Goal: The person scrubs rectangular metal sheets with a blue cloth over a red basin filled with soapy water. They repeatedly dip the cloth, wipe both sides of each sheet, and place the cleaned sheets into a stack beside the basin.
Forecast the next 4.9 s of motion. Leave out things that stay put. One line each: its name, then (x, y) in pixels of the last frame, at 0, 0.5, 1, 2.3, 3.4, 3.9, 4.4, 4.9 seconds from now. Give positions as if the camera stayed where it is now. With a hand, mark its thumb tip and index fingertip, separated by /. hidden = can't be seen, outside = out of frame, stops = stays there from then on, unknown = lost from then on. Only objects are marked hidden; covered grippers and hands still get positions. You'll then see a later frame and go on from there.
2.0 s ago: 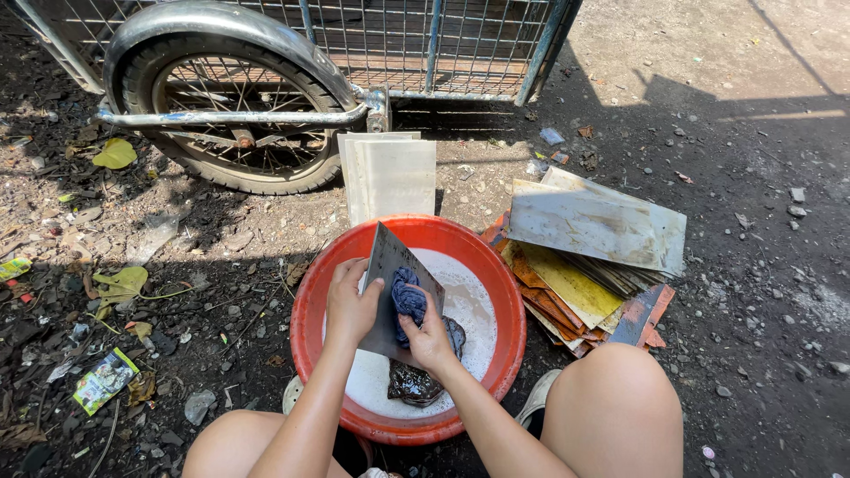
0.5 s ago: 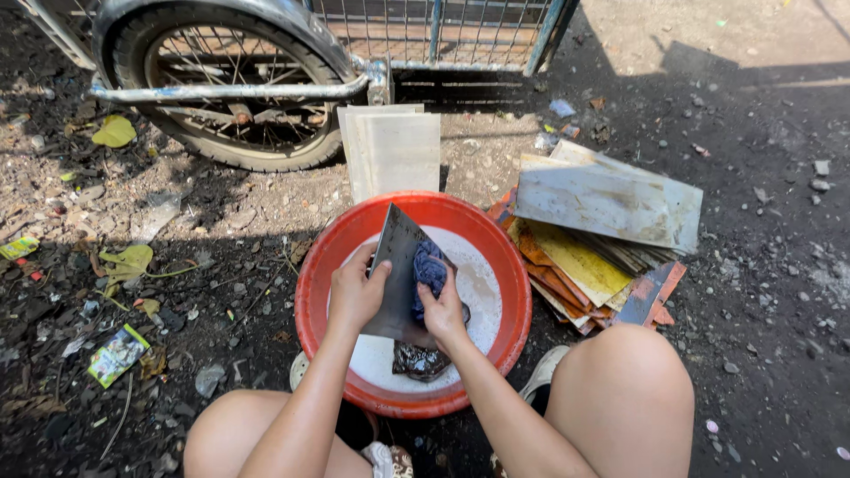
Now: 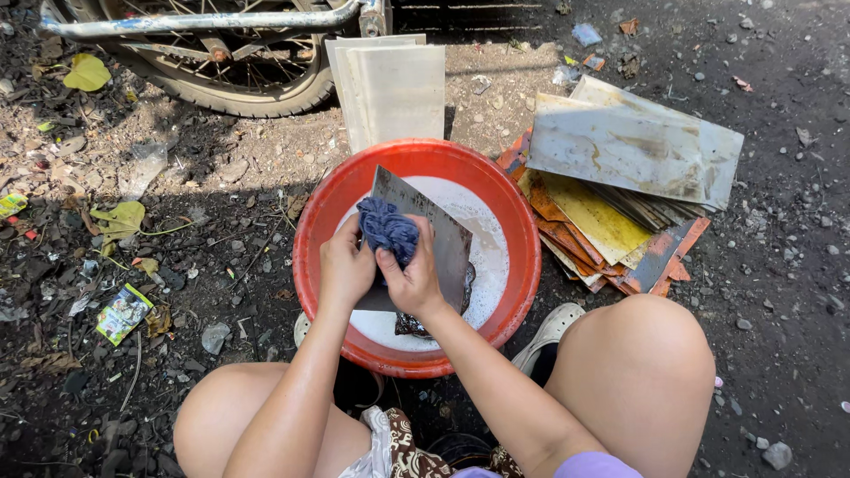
dark gray metal sheet: (418, 250) (400, 259) (382, 237) (394, 250) (394, 250) (395, 258) (401, 269) (409, 268)
blue cloth: (388, 230) (433, 237) (475, 259) (396, 214) (416, 181) (407, 177) (416, 199) (420, 189)
left hand: (373, 236)/(369, 215) (363, 245)/(349, 226) (339, 233)/(332, 215) (375, 230)/(376, 187) (386, 245)/(395, 197) (382, 237)/(394, 192) (392, 239)/(395, 194) (398, 244)/(399, 200)
right hand: (379, 250)/(395, 221) (422, 235)/(443, 222) (472, 255)/(487, 249) (408, 228)/(409, 206) (421, 173)/(430, 158) (408, 178)/(421, 157) (423, 182)/(427, 165) (428, 181)/(427, 171)

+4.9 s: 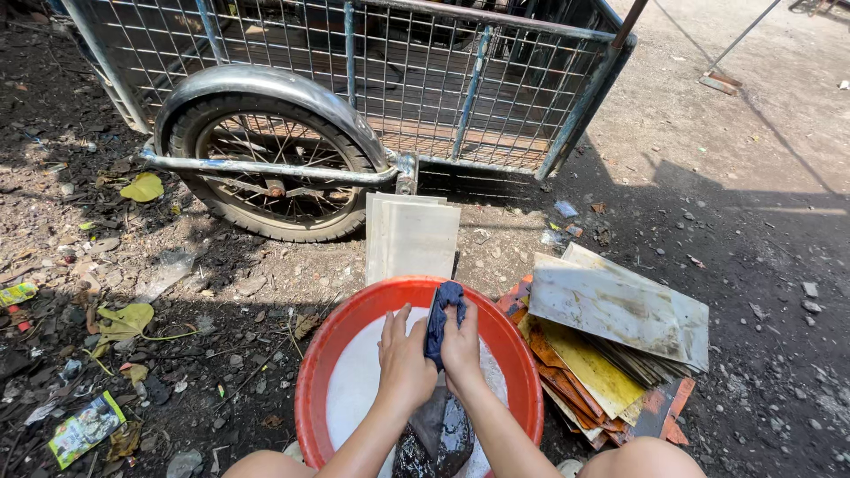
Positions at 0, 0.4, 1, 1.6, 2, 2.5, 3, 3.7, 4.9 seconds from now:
dark gray metal sheet: (430, 388) (426, 373) (423, 368) (424, 372) (418, 397) (418, 402) (417, 402) (425, 376) (412, 392)
blue cloth: (444, 315) (448, 317) (449, 310) (447, 330) (438, 323) (427, 329) (433, 323) (446, 327) (426, 322)
left hand: (422, 363)/(427, 323) (425, 366)/(428, 316) (422, 354)/(427, 317) (416, 364)/(423, 314) (418, 361)/(428, 322) (420, 359)/(429, 321) (414, 361)/(424, 317) (436, 329)/(433, 312) (402, 356)/(420, 308)
right hand: (452, 309)/(450, 300) (454, 303)/(453, 297) (460, 304)/(457, 296) (453, 325)/(456, 318) (439, 329)/(447, 314) (430, 321)/(444, 302) (439, 325)/(444, 318) (448, 326)/(455, 316) (427, 325)/(435, 313)

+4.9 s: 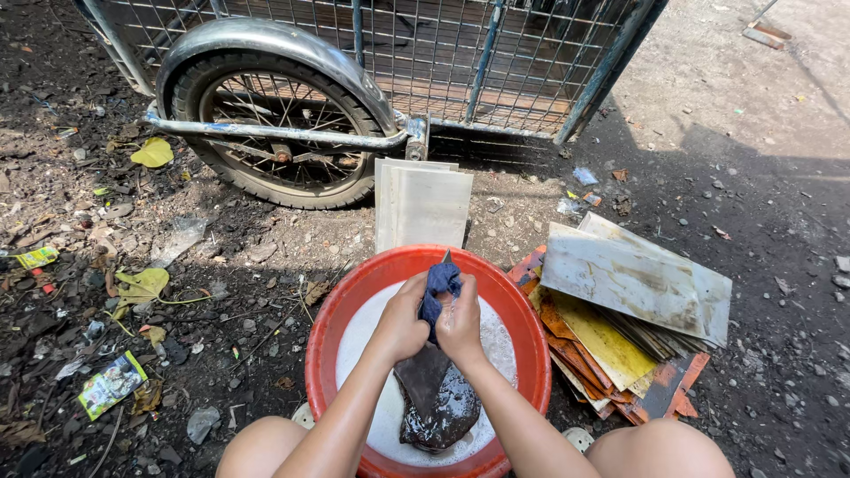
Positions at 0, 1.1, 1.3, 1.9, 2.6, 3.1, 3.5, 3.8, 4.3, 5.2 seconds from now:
dark gray metal sheet: (425, 356) (429, 360) (438, 337) (422, 345) (408, 306) (412, 314) (413, 314) (401, 318) (408, 317) (466, 344)
blue cloth: (440, 287) (454, 280) (474, 264) (442, 300) (418, 318) (449, 362) (414, 303) (439, 299) (493, 323) (448, 273)
left hand: (415, 320)/(434, 273) (431, 322)/(446, 282) (429, 327)/(450, 280) (426, 292)/(430, 281) (400, 288)/(399, 272) (400, 298)/(392, 262) (404, 303)/(395, 269) (387, 315)/(381, 278) (368, 313)/(358, 280) (449, 298)/(452, 276)
right hand: (441, 290)/(449, 278) (455, 274)/(466, 270) (487, 250)/(489, 253) (439, 305)/(442, 304) (422, 318)/(437, 309) (452, 350)/(460, 344) (420, 308)/(431, 291) (444, 291)/(454, 278) (496, 295)/(506, 297) (448, 296)/(452, 268)

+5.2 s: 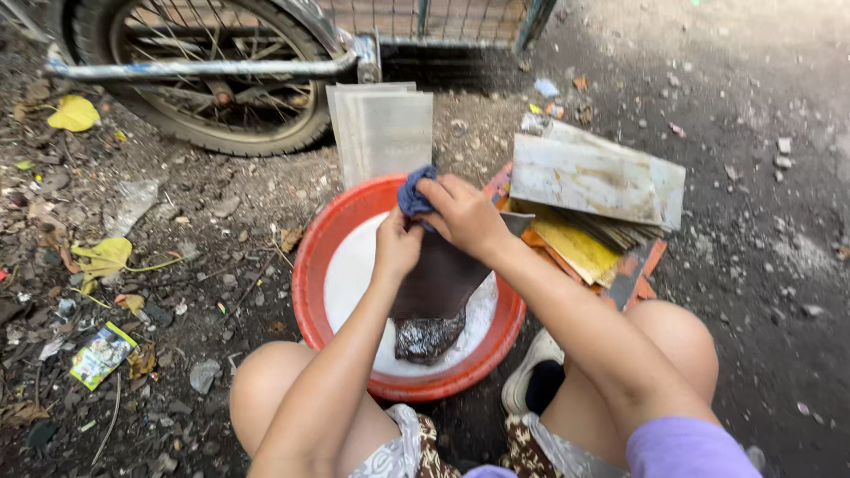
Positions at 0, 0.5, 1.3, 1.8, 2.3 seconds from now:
dark gray metal sheet: (445, 263) (438, 252) (409, 260) (406, 264) (419, 253)
blue cloth: (417, 193) (477, 202) (431, 273) (405, 244) (395, 246)
left hand: (423, 222)/(422, 200) (415, 206)/(411, 190) (381, 212)/(390, 202) (385, 222)/(394, 207) (382, 224)/(384, 213)
right hand: (421, 216)/(420, 186) (480, 220)/(477, 187) (415, 266)/(417, 243) (404, 240)/(414, 216) (397, 245)/(403, 228)

